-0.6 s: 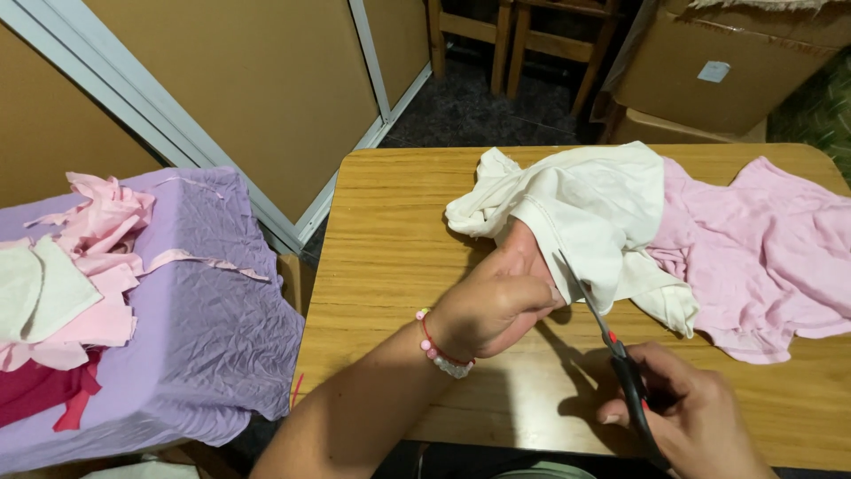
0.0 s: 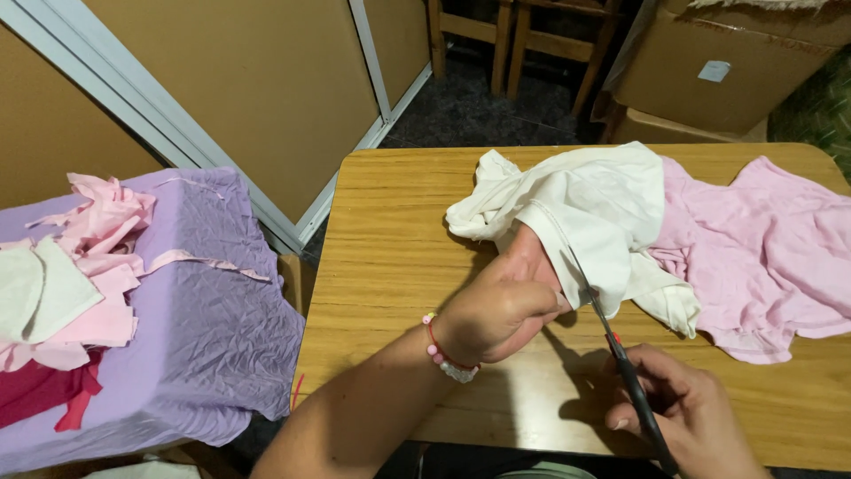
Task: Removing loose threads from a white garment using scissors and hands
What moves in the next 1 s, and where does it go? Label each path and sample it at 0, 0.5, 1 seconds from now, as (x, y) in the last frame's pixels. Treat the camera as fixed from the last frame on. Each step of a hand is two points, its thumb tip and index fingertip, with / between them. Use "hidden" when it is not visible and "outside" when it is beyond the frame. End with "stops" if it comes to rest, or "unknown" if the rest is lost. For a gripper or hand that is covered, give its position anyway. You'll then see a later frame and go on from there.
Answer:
left hand: (565, 308)/(579, 186) (578, 276)/(572, 229) (581, 285)/(571, 238)
right hand: (604, 419)/(610, 374) (608, 424)/(613, 392) (639, 432)/(597, 375)

